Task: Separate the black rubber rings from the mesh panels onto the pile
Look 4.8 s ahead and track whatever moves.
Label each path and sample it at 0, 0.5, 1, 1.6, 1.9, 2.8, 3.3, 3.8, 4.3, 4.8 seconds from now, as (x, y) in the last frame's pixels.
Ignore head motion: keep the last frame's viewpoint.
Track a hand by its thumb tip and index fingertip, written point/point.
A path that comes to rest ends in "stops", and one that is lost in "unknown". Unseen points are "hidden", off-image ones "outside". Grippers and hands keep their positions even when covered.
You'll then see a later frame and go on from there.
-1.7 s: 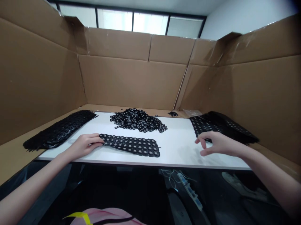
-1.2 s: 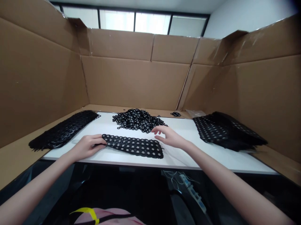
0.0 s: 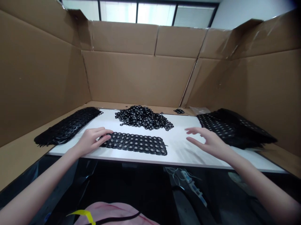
white pen-shaped tool: (109, 132) (129, 127) (128, 126) (149, 125) (146, 125) stops
left hand: (109, 137)/(113, 134) (131, 108)/(137, 114) (130, 110)/(138, 121) (156, 119)/(156, 129) (157, 124)/(155, 132) (157, 126)/(156, 133) (159, 126)/(156, 135) (158, 126)/(155, 134) (158, 126)/(153, 135) (159, 128)/(153, 136)
right hand: (186, 137)/(186, 133) (160, 144)/(154, 135) (161, 145)/(158, 137) (159, 135)/(156, 132) stops

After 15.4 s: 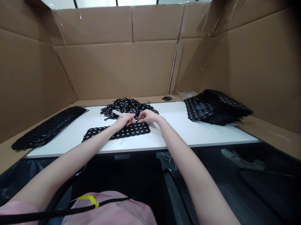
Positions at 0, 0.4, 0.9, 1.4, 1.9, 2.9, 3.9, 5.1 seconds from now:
white pen-shaped tool: (124, 116) (124, 117) (125, 119) (127, 120) (126, 119) (125, 119) (125, 119) (124, 122)
left hand: (135, 114)/(132, 123) (136, 114)/(134, 123) (137, 116)/(133, 124) (137, 118)/(132, 126) (138, 118)/(133, 127) (138, 117)/(134, 126) (138, 118)/(134, 127) (139, 121)/(133, 131)
right hand: (137, 124)/(139, 121) (139, 123)/(139, 121) (140, 124)/(141, 121) (140, 124)/(141, 121) (139, 124)/(140, 121) (141, 126)/(141, 122) (140, 129)/(136, 119) (141, 130)/(139, 123)

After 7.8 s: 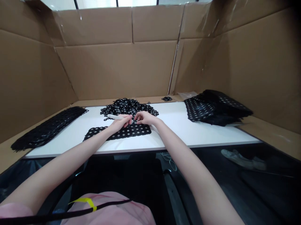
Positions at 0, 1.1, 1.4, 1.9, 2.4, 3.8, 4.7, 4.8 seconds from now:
left hand: (132, 116)/(130, 124) (133, 119)/(129, 127) (134, 120)/(129, 128) (133, 117)/(129, 126) (133, 118)/(130, 128) (135, 121)/(130, 131) (135, 123)/(128, 133) (135, 124)/(128, 133)
right hand: (136, 123)/(135, 121) (137, 124)/(136, 122) (137, 124)/(136, 122) (137, 127)/(136, 123) (137, 127)/(136, 124) (138, 131)/(135, 123) stops

